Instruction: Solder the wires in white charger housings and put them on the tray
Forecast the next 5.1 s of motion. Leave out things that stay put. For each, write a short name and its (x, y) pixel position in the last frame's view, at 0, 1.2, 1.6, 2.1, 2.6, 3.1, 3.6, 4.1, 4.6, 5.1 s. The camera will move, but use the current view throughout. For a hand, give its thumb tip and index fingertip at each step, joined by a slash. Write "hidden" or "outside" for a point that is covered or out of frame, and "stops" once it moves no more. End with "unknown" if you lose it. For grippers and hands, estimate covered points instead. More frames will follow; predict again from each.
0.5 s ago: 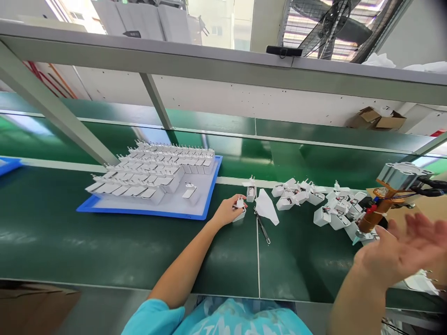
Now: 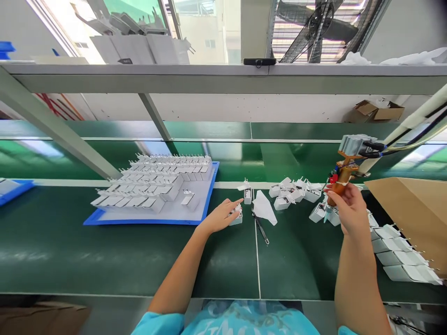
orange pneumatic dispenser gun: (345, 174) (301, 160) (303, 159) (302, 159) (303, 159) (303, 159) (304, 160) (302, 159) (298, 160) (290, 165)
white charger housing: (237, 215) (229, 209) (199, 198) (194, 197) (195, 197) (195, 177) hidden hidden hidden hidden
white charger housing: (187, 200) (187, 200) (186, 197) (184, 194) (187, 190) hidden hidden hidden hidden hidden
white charger housing: (247, 195) (247, 195) (247, 195) (247, 195) (247, 195) (247, 195) (247, 195) (247, 195) (243, 219) (246, 221)
left hand: (238, 212)/(244, 209) (232, 212)/(230, 202) (203, 198)/(197, 190) (191, 189)/(187, 184) (179, 186)/(194, 182) (201, 176)/(188, 165) (192, 182)/(186, 166) (249, 202)/(236, 174) (239, 229)/(244, 201) (251, 229)/(248, 223)
right hand: (325, 190)/(334, 184) (278, 171)/(281, 172) (279, 171)/(282, 174) (279, 170)/(283, 171) (278, 170)/(283, 172) (282, 171)/(284, 173) (283, 172)/(284, 174) (284, 173)/(286, 174) (279, 174)/(282, 174) (265, 181)/(273, 180)

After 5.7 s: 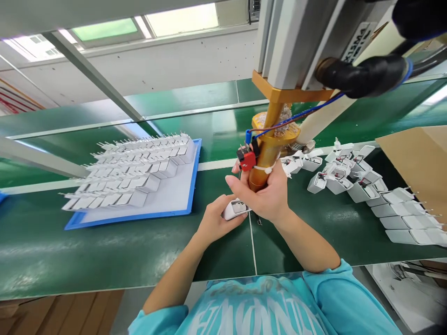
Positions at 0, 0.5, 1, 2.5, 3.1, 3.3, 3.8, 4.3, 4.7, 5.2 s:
orange pneumatic dispenser gun: (270, 147) (269, 149) (270, 146) (256, 146) (265, 135) (264, 133) (278, 130) (360, 163) (382, 178) (382, 178)
white charger housing: (236, 208) (238, 208) (240, 208) (246, 207) (236, 207) (233, 202) (231, 209) (228, 215) (226, 212) (225, 212)
black metal tweezers: (258, 220) (258, 220) (258, 220) (258, 220) (258, 220) (258, 220) (258, 220) (258, 220) (250, 208) (249, 216)
left hand: (243, 213)/(242, 201) (245, 214)/(243, 202) (245, 213)/(244, 205) (250, 214)/(242, 208) (238, 207)/(234, 203) (237, 209)/(231, 203) (234, 211)/(231, 206) (232, 219)/(226, 214) (229, 214)/(225, 210) (230, 214)/(223, 210)
right hand: (226, 180)/(248, 175) (235, 177)/(243, 170) (226, 181)/(251, 177) (235, 182)/(249, 176) (237, 162)/(252, 145) (238, 161)/(252, 145) (255, 155)/(264, 146) (317, 189)/(375, 175) (261, 213)/(245, 208) (260, 213)/(252, 213)

